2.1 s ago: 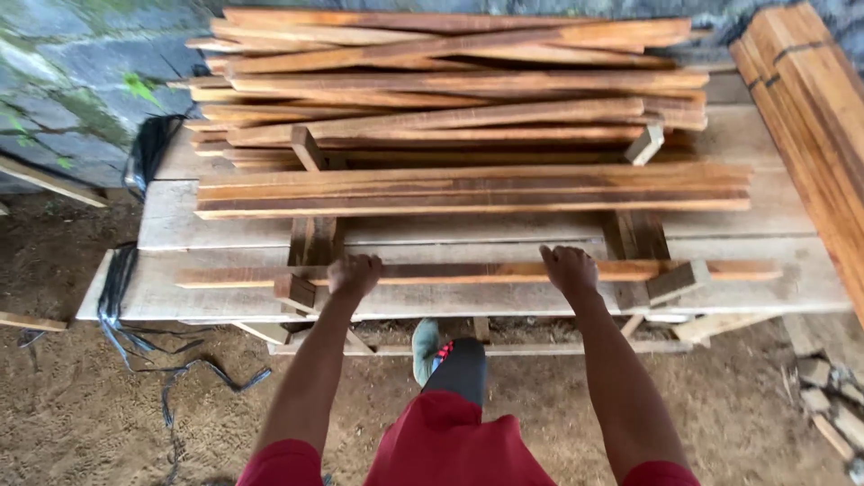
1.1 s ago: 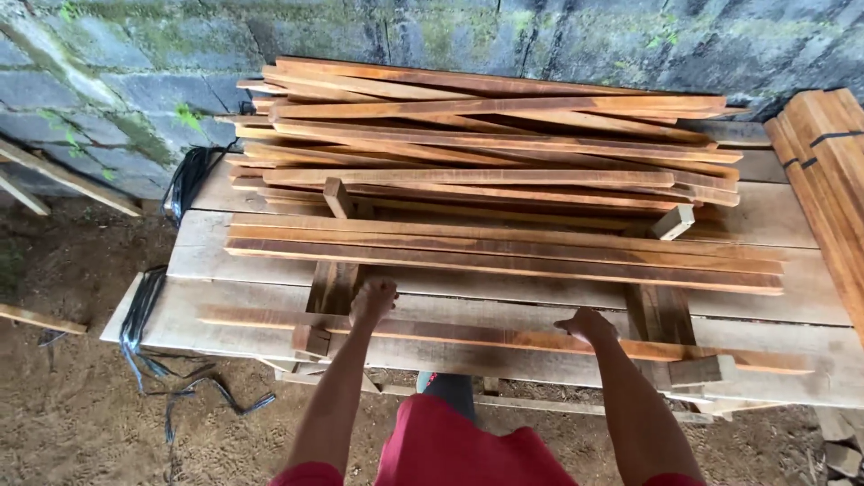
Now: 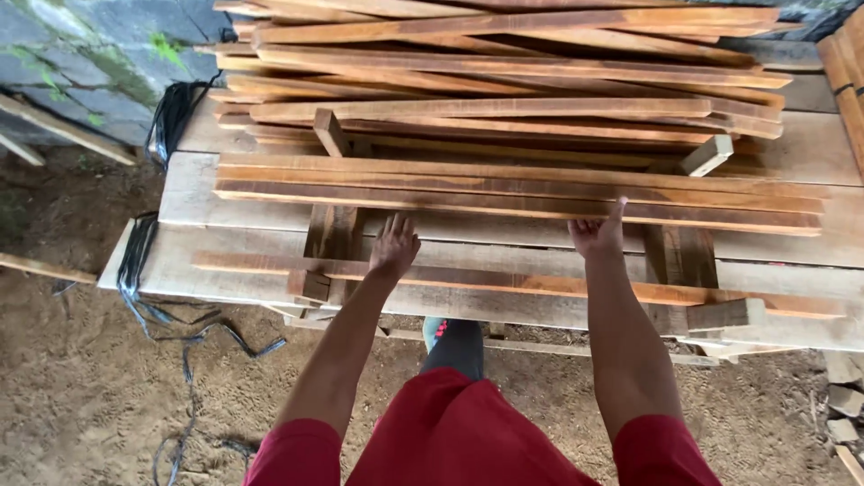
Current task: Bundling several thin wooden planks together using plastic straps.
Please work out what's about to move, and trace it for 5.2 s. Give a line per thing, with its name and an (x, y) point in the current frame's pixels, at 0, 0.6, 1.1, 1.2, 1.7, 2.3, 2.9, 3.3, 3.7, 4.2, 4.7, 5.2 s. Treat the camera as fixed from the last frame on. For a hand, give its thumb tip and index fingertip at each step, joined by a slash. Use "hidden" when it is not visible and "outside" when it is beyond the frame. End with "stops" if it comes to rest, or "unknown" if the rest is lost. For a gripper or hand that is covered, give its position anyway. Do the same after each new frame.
orange wooden planks with knot: (513, 205) (504, 210) (498, 216) (495, 215) (492, 225) (491, 228) (497, 232) (491, 236) (498, 231) (471, 218) (491, 219) (491, 219)
light orange wooden planks: (513, 188) (513, 188) (513, 188) (513, 188) (513, 188) (513, 188) (513, 188) (513, 188) (513, 188) (513, 188) (513, 188) (492, 188)
left hand: (413, 236)/(413, 220) (404, 214)/(408, 197) (403, 223)/(403, 204) (401, 220)/(400, 203) (395, 232)/(392, 228) (392, 224)/(389, 224) (425, 234)/(419, 226) (404, 226)/(404, 237) (393, 229)/(388, 224) (402, 226)/(393, 224) (403, 214)/(391, 218) (425, 198)/(413, 179)
right hand: (625, 198)/(602, 216) (623, 216)/(603, 206) (562, 224)/(569, 206) (560, 223)/(567, 205) (557, 232)/(572, 228) (560, 221)/(574, 233) (548, 233)/(554, 241) (550, 236)/(552, 237) (559, 232)/(564, 239) (566, 239)/(575, 241) (559, 223)/(568, 224) (644, 202)/(615, 211)

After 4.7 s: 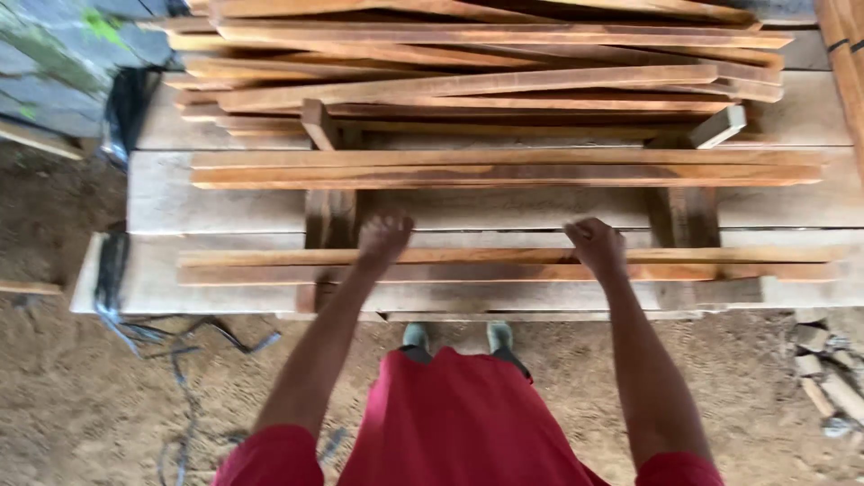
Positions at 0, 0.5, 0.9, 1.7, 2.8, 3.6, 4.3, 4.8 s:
light orange wooden planks: (502, 174) (499, 200) (512, 211) (500, 213) (492, 228) (487, 235) (499, 232) (499, 232)
left hand: (406, 223)/(393, 227) (426, 204)/(414, 185) (422, 222)/(423, 197) (416, 215)/(413, 206) (405, 215)/(396, 225) (398, 222)/(392, 234) (391, 211)/(385, 217) (416, 157)/(412, 162)
right hand: (565, 229)/(574, 229) (652, 207)/(622, 215) (654, 226)/(632, 212) (567, 229)/(589, 204) (560, 228)/(575, 235) (572, 231)/(576, 239) (579, 221)/(586, 224) (609, 161)/(590, 178)

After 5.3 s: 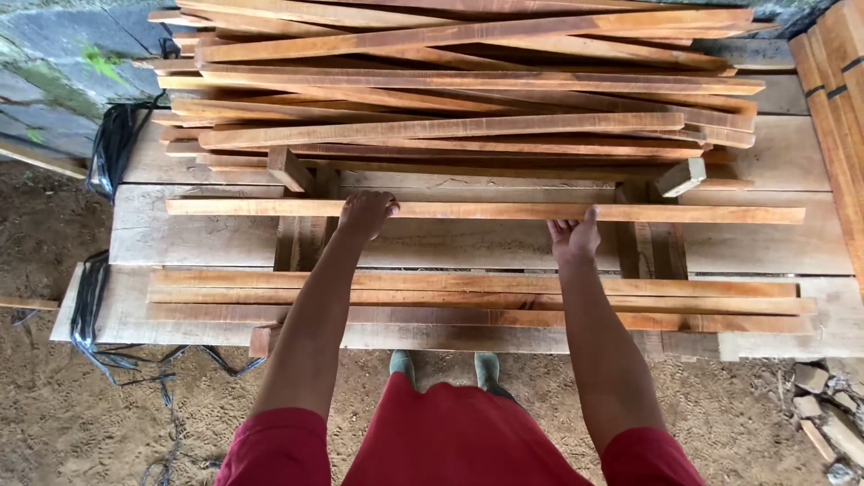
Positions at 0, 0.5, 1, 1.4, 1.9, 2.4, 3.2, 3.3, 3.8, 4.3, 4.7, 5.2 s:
brown wooden planks of uneven length: (483, 211) (473, 224) (470, 245) (473, 248) (478, 275) (481, 280) (452, 280) (452, 279) (457, 281) (468, 268) (471, 263) (403, 298)
left hand: (394, 210)/(392, 200) (385, 225)/(386, 209) (393, 236)/(384, 237) (386, 228)/(376, 229) (386, 256)/(377, 261) (398, 261)/(390, 263) (414, 280)/(403, 265) (412, 283)/(404, 264) (404, 284)/(400, 260) (398, 280)/(388, 246) (367, 271)/(373, 250) (244, 322)/(240, 292)
right hand: (597, 206)/(578, 211) (518, 222)/(527, 205) (526, 237)/(543, 235) (531, 236)/(549, 241) (538, 257)/(550, 262) (503, 268)/(516, 267) (481, 267)/(491, 263) (481, 266)/(490, 263) (481, 265)/(489, 264) (483, 258)/(490, 262) (478, 255)/(496, 248) (303, 293)/(331, 277)

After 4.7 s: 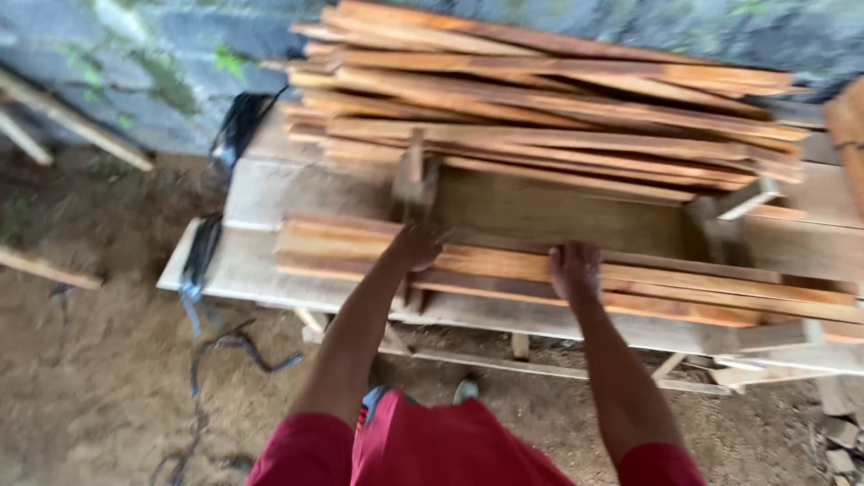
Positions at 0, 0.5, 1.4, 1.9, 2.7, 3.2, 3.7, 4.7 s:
brown wooden planks of uneven length: (545, 250) (452, 253) (371, 237) (361, 234) stops
black plastic strap: hidden hidden hidden hidden hidden (204, 254) (262, 225) (277, 266)
left hand: (442, 247)/(449, 231) (333, 267)/(337, 239) (308, 242)/(305, 223) (257, 257)/(257, 255) (241, 263)/(226, 261) (218, 244)/(219, 251) (255, 250)/(255, 246) (266, 313)/(273, 310)
right hand: (550, 246)/(563, 246) (390, 252)/(413, 245) (333, 245)/(347, 229) (334, 234)/(353, 223) (336, 231)/(353, 220) (339, 230)/(354, 218) (259, 200)/(259, 216) (328, 191)/(329, 198)

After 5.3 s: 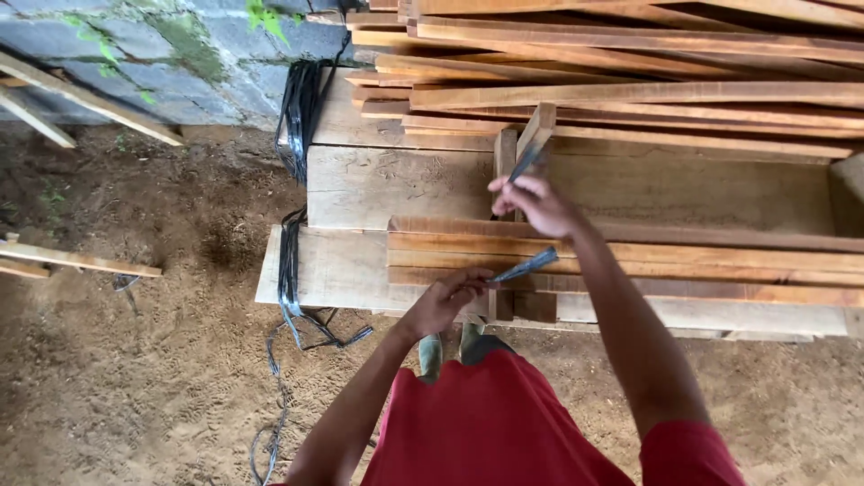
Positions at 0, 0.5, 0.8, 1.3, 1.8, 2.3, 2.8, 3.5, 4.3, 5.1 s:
black plastic strap: (502, 275) (512, 264) (514, 249) (521, 259) (508, 263) (515, 257) (525, 252) (527, 259) stops
left hand: (470, 294)/(492, 273) (505, 261)/(504, 263) (521, 237)/(520, 237) (523, 239)/(520, 256) (504, 230)/(514, 244) (488, 249)/(492, 252) (540, 216)/(542, 226) (533, 249)/(541, 269) (526, 248)/(537, 268) (522, 253)/(529, 274)
right hand: (507, 185)/(493, 186) (523, 219)/(518, 216) (523, 226)/(522, 215) (533, 223)/(526, 236) (525, 245)/(513, 241) (525, 224)/(521, 224) (530, 169)/(532, 177) (484, 210)/(492, 219) (493, 189)/(499, 202) (489, 191)/(496, 203)

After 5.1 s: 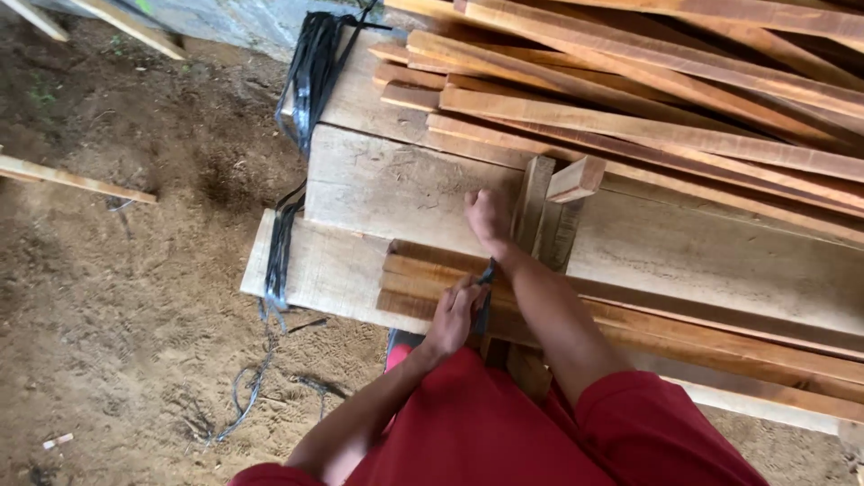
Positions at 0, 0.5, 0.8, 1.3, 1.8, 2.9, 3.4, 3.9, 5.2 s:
black plastic strap: (486, 283) (486, 284) (484, 285) (489, 277) (489, 289) (462, 290) (474, 304) (464, 311) (467, 291)
left hand: (475, 286)/(476, 311) (474, 262)/(488, 284) (468, 276)/(480, 308) (482, 292)/(480, 307) (485, 307)/(486, 323) (465, 260)/(462, 253) (482, 268)/(477, 264) (474, 278)/(468, 271) (463, 262)/(461, 262)
right hand: (470, 194)/(476, 207) (471, 198)/(476, 212) (469, 200)/(474, 212) (466, 202)/(471, 217) (479, 193)/(479, 208) (486, 286)/(466, 258) (493, 296)/(470, 284) (438, 239)/(454, 202) (481, 267)/(489, 274)

